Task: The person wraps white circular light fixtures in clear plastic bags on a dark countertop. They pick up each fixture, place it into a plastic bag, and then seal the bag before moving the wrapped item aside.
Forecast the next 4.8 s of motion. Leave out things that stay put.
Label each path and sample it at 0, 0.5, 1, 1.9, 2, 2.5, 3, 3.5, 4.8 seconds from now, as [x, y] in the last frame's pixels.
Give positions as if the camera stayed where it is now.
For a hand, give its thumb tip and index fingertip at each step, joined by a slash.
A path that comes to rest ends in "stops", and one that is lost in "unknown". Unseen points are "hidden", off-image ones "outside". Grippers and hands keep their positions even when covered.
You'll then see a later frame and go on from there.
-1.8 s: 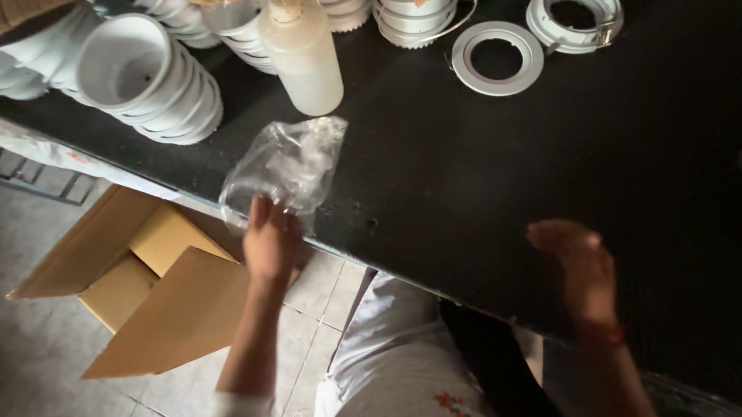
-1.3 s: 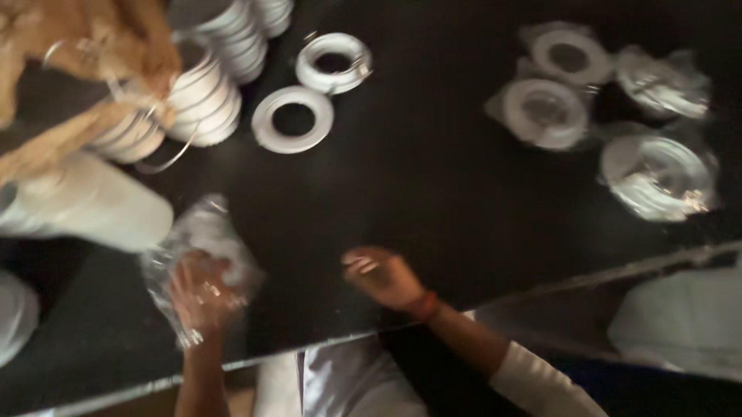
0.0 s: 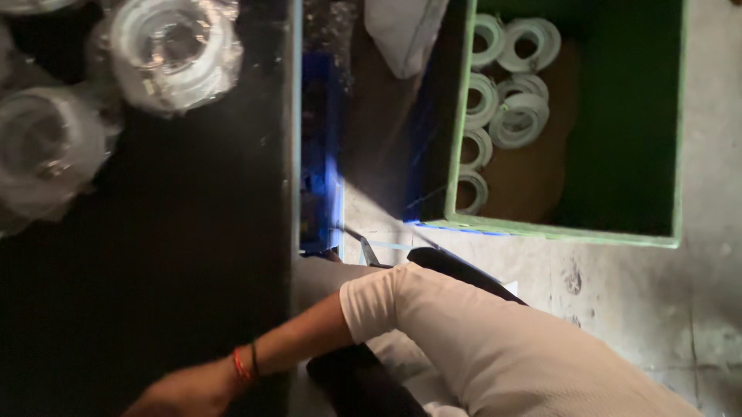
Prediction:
white ring light fixture: outside outside outside outside outside outside outside outside [230, 361]
clear plastic bag: hidden [86, 402] [179, 332] [146, 380] [172, 358] [198, 359] [164, 401] outside [117, 416]
right hand: outside outside [143, 277]/[147, 274] [189, 398]/[140, 396] [159, 399]/[104, 389] [216, 367]/[175, 363] [240, 327]/[233, 318] outside [228, 274]/[229, 305]

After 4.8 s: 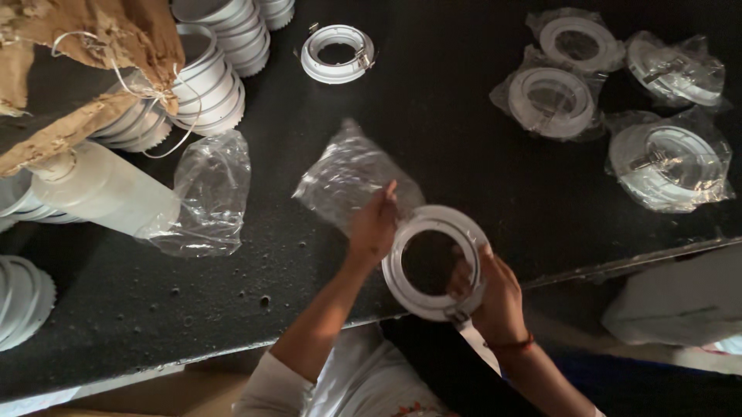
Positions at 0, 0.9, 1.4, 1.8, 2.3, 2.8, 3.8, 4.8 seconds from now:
white ring light fixture: [434, 263] [427, 234] [397, 211] [395, 226] [397, 217] [379, 211] [418, 225] [392, 249]
clear plastic bag: [351, 183] [389, 183] [403, 219] [395, 231] [398, 226] [381, 220] [416, 221] [389, 251]
left hand: [388, 196]/[389, 182] [439, 237]/[441, 207] [405, 271]/[405, 240] [375, 287]/[370, 268] [367, 278]/[361, 268] [350, 292]/[364, 266] [425, 262]/[420, 218] [385, 259]/[402, 224]
right hand: [492, 242]/[460, 246] [476, 232]/[448, 222] [437, 208]/[424, 201] [397, 251]/[422, 215] [385, 267]/[396, 241] [404, 304]/[413, 263] [438, 216]/[432, 209] [399, 257]/[410, 227]

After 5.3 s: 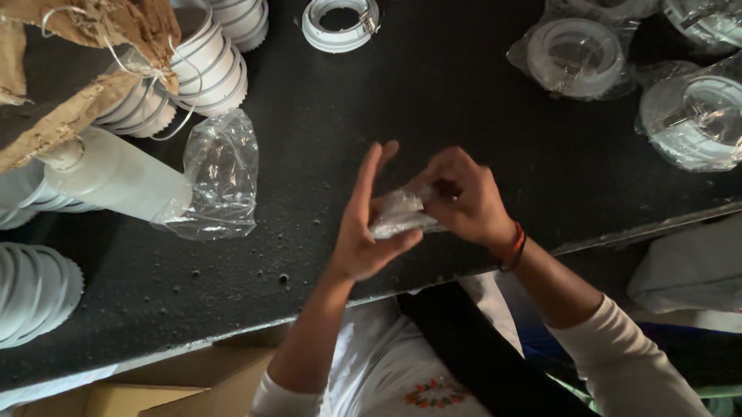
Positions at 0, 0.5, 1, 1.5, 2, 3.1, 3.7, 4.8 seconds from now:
white ring light fixture: [406, 214] [402, 216] [413, 215] [407, 215] [402, 219] outside outside outside
clear plastic bag: [403, 213] [402, 216] [412, 214] [407, 214] [403, 216] outside outside outside
clear plastic bag: [218, 177] [218, 177] [218, 177] [218, 177] [218, 177] [218, 177] [218, 177] [358, 184]
left hand: [411, 225]/[394, 165] [388, 200]/[403, 193] [407, 245]/[420, 208] [408, 219]/[403, 186] [388, 230]/[386, 214] [373, 208]/[366, 202] [379, 203]/[372, 200] [423, 238]/[426, 223]
right hand: [427, 197]/[433, 175] [419, 202]/[428, 184] [424, 200]/[422, 184] [418, 202]/[420, 188] [409, 232]/[408, 222] outside [562, 8]/outside [361, 207]/[362, 160]

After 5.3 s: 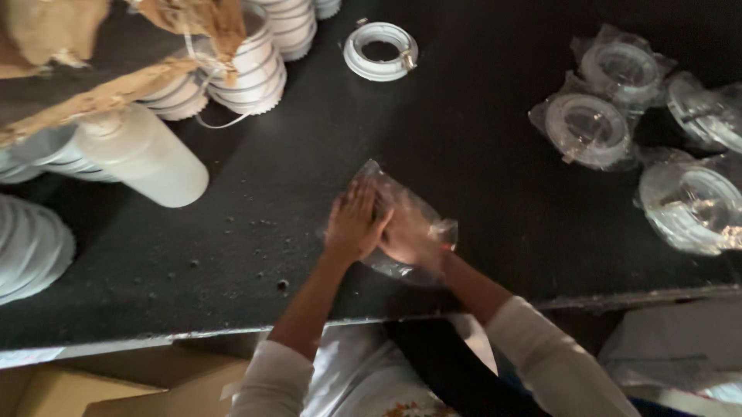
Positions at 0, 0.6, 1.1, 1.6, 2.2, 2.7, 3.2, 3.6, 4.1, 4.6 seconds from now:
white ring light fixture: [380, 51] [380, 51] [378, 51] [385, 61] [474, 173] [448, 259] [422, 253] [427, 227] [423, 206] [407, 202]
clear plastic bag: [391, 225] [396, 217] [349, 194] [350, 195] [343, 194] [386, 200] [392, 191] [411, 177] [419, 203] [407, 200]
left hand: [397, 208]/[373, 173] [457, 267]/[442, 227] [398, 241]/[400, 207] [397, 229]/[400, 208] [387, 204]/[388, 189] [444, 232]/[449, 206] [451, 233]/[461, 215] [447, 237]/[456, 219] [460, 270]/[473, 251] [365, 256]/[363, 252]
right hand: [370, 234]/[364, 209] [484, 201]/[485, 189] [409, 87]/[401, 54] [402, 111]/[393, 79] [504, 225]/[483, 196] [468, 308]/[450, 278] [449, 293]/[426, 271] [442, 277]/[430, 252] [424, 264]/[419, 245] [416, 288]/[413, 248]

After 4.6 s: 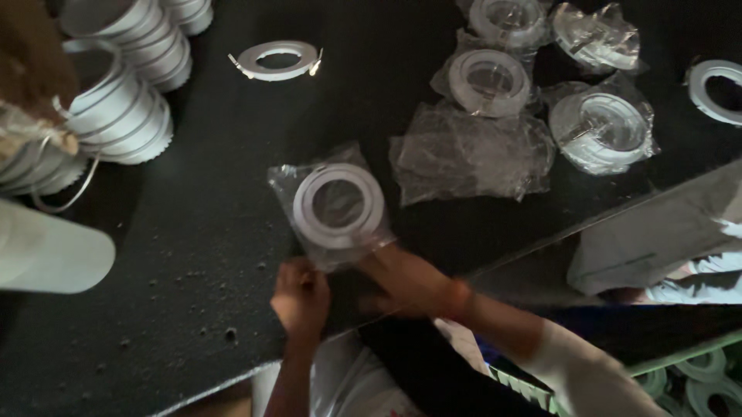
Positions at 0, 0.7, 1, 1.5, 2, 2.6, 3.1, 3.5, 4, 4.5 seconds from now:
bunch of clear plastic bags: [470, 154] [461, 171] [445, 163] [246, 182] [203, 189] [210, 213] [229, 226] [211, 247] [188, 231] [171, 241]
left hand: [317, 269]/[313, 266] [360, 276]/[343, 259] [397, 260]/[344, 194] [234, 219]/[210, 197] [112, 263]/[91, 244] [163, 199]/[140, 184] [256, 239]/[264, 212] [229, 249]/[193, 214] [145, 246]/[142, 239] [231, 262]/[181, 247]
right hand: [373, 286]/[358, 249] [500, 177]/[497, 160] [458, 211]/[442, 192] [338, 187]/[326, 176] [286, 100]/[289, 99] [329, 118]/[322, 121] [355, 150]/[332, 148] [340, 190]/[328, 154] [376, 131]/[372, 145] [439, 197]/[427, 186]

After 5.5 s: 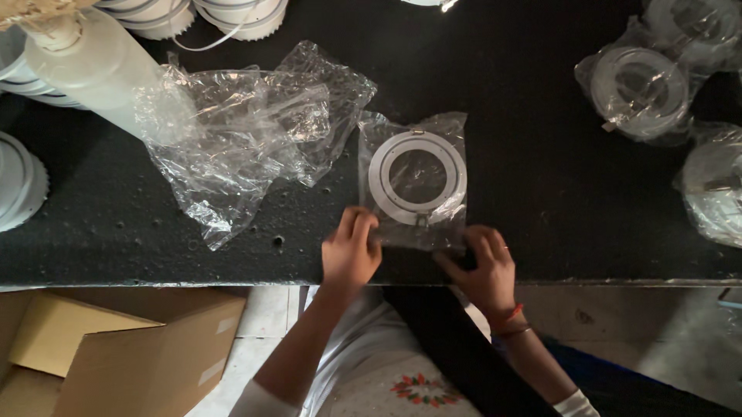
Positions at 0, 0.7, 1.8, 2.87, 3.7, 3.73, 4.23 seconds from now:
white ring light fixture: [417, 177] [415, 192] [464, 252] [476, 253] [475, 253] [475, 253] [507, 271]
clear plastic bag: [414, 181] [409, 190] [449, 241] [446, 234] [441, 233] [441, 233] [450, 246]
left hand: [373, 239]/[371, 226] [416, 244]/[427, 202] [430, 242]/[453, 220] [452, 242]/[458, 218] [434, 245]/[438, 213] [436, 244]/[440, 216] [428, 244]/[431, 229]
right hand: [449, 250]/[464, 235] [438, 240]/[443, 218] [476, 262]/[488, 259] [459, 221]/[471, 203] [455, 230]/[472, 215] [454, 230]/[472, 215] [458, 252]/[452, 237]

